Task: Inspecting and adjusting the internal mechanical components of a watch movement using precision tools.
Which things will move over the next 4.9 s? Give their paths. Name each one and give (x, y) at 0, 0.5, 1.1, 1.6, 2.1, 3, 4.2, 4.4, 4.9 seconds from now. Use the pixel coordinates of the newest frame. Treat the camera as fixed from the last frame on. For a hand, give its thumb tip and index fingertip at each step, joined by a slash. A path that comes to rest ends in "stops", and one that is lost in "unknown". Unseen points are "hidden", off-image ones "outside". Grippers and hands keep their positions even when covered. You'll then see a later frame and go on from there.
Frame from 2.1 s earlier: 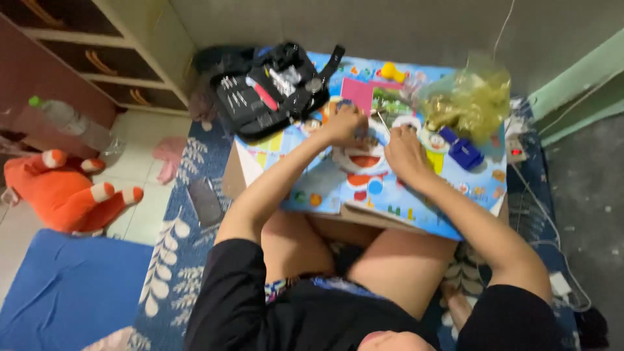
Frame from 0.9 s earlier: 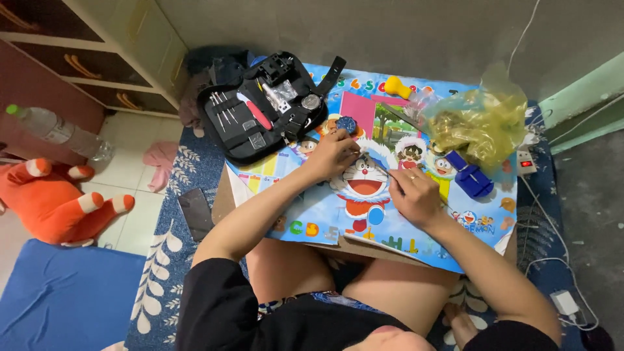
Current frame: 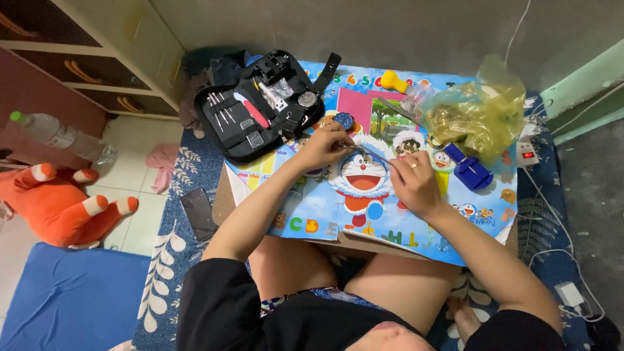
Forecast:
small metal watchmaker's hammer: (378, 158) (381, 160) (384, 165) (381, 165) (381, 158) (386, 165) (387, 152) (388, 149) (382, 144)
metal watch bracelet section: (349, 146) (352, 147) (354, 147) (353, 147) (359, 153) (359, 153) (348, 158) (353, 160) (356, 165)
left hand: (351, 153)/(351, 147) (352, 155)/(353, 148) (352, 154)/(355, 146) (352, 155)/(351, 148) (356, 158)/(360, 133) outside (352, 168)/(351, 155) (351, 171)/(348, 156) (363, 161)/(359, 152)
right hand: (389, 166)/(387, 165) (391, 162)/(394, 165) (388, 169)/(393, 173) (390, 170)/(397, 176) (389, 168)/(399, 174) (388, 167)/(400, 175) (386, 157)/(395, 160) (400, 149)/(404, 155) (438, 184)/(442, 184)

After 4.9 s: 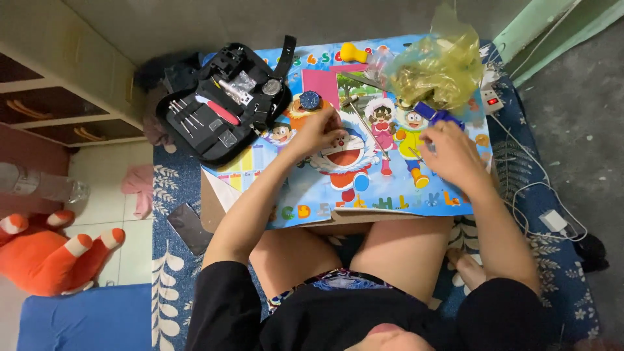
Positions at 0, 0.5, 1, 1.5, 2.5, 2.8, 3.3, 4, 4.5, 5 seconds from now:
metal watch bracelet section: (340, 139) (339, 130) (351, 130) (350, 129) (345, 129) (344, 133) (348, 129) (346, 120) (343, 112) (337, 115)
thin metal pin punch: hidden hidden (363, 130) (361, 122) (355, 126) (356, 128) (360, 125) (358, 118) hidden hidden
left hand: (346, 133)/(341, 126) (345, 138)/(344, 129) (346, 135)/(347, 129) (349, 135)/(349, 130) (346, 134)/(346, 130) (348, 137)/(348, 131) (353, 133)/(352, 130) (358, 124)/(352, 116) (350, 117)/(346, 111) (342, 116)/(339, 114)
right hand: (422, 141)/(426, 140) (402, 157)/(401, 147) (363, 124)/(360, 121) (360, 120)/(357, 119) (357, 122)/(354, 126) (354, 125)/(354, 128) (357, 123)/(356, 127) (358, 127)/(355, 125) (367, 118)/(364, 126) (354, 125)/(359, 134)

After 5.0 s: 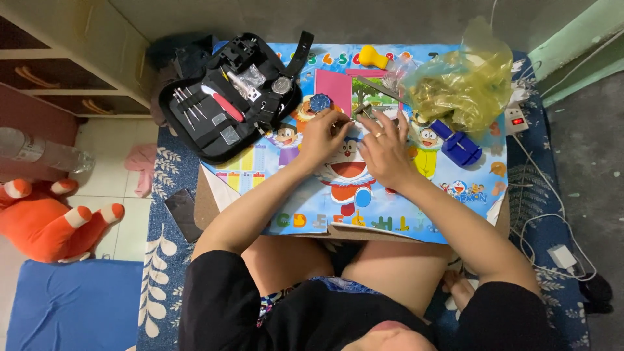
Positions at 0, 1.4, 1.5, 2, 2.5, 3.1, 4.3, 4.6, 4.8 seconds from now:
metal watch bracelet section: (346, 122) (354, 140) (354, 140) (354, 142) (354, 140) (353, 140) (347, 123) stops
left hand: (350, 125)/(348, 122) (357, 152)/(357, 144) (357, 152)/(358, 144) (358, 154)/(356, 146) (357, 152)/(359, 139) (356, 152)/(361, 140) (353, 127)/(351, 118) stops

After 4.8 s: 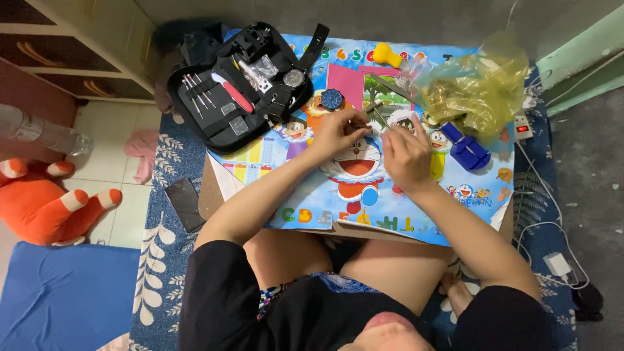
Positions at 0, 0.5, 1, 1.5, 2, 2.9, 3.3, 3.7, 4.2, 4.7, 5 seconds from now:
metal watch bracelet section: (363, 126) (365, 135) (367, 138) (371, 140) (371, 144) (374, 145) (373, 145) (374, 146) (373, 147) (377, 142) (379, 144)
thin metal pin punch: hidden (400, 127) (391, 140) (393, 134) (385, 142) hidden hidden hidden hidden hidden hidden
left hand: (367, 131)/(366, 122) (369, 141)/(373, 133) (373, 144)/(377, 134) (378, 148)/(377, 143) (374, 153)/(377, 145) (377, 157)/(384, 135) (377, 158)/(385, 135) (378, 158)/(385, 136) (377, 159)/(385, 137) (377, 159)/(387, 135) (376, 154)/(392, 129)
right hand: (384, 135)/(384, 139) (406, 121)/(398, 127) (396, 131)/(388, 134) (395, 133)/(391, 125) (385, 139)/(381, 141) (381, 143)/(379, 145) (381, 142)/(378, 146) (383, 141)/(378, 146) (383, 142)/(378, 145) (381, 142)/(379, 147) (375, 150)/(383, 153)

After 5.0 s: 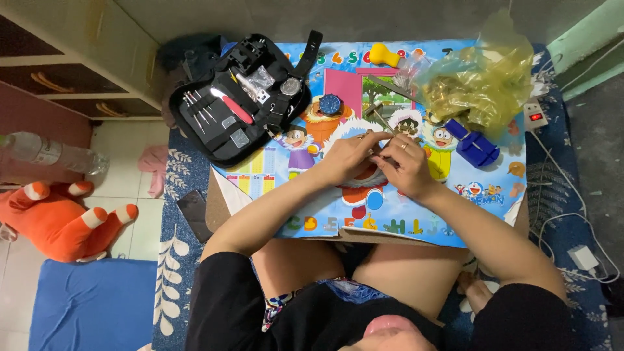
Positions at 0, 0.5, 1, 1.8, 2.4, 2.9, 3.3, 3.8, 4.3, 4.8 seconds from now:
metal watch bracelet section: (377, 148) (377, 141) (377, 134) (380, 134) (374, 143) (375, 145) stops
thin metal pin punch: hidden hidden (389, 139) (396, 138) (414, 134) (398, 137) (396, 139) (393, 145) (389, 147) hidden
left hand: (376, 158)/(389, 132) (375, 155)/(380, 146) (380, 135)/(375, 129) (385, 135)/(386, 133) (373, 144)/(375, 140) (373, 149)/(376, 144) (376, 152)/(375, 146) stops
right hand: (372, 155)/(380, 157) (377, 151)/(377, 153) (385, 141)/(380, 138) (393, 138)/(389, 138) (405, 129)/(403, 120) (396, 137)/(400, 127) (393, 138)/(403, 127) (396, 136)/(390, 136) (386, 142)/(380, 145) (387, 141)/(380, 145)

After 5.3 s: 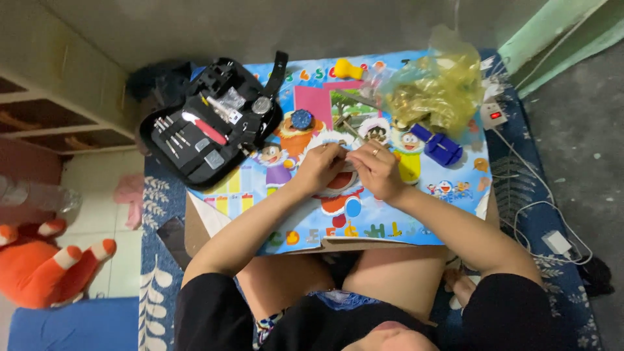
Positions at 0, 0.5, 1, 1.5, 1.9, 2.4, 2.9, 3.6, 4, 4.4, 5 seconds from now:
metal watch bracelet section: (348, 153) (348, 148) (344, 145) (346, 146) (345, 148) (347, 148) (341, 151) (335, 147) (344, 154) stops
left hand: (346, 162)/(344, 158) (351, 152)/(346, 149) (349, 145)/(339, 142) (352, 147)/(341, 143) (348, 145)/(338, 140) (351, 149)/(340, 146) (340, 151)/(333, 147) (337, 145)/(328, 142) (344, 156)/(338, 151) (342, 157)/(338, 156) (344, 158)/(342, 155)
right hand: (348, 153)/(346, 156) (371, 144)/(361, 142) (356, 149)/(349, 145) (358, 148)/(352, 145) (357, 149)/(353, 148) (356, 150)/(353, 148) (359, 150)/(362, 150) (375, 140)/(366, 128) (359, 149)/(359, 132) (352, 149)/(352, 150) (354, 151)/(351, 149)

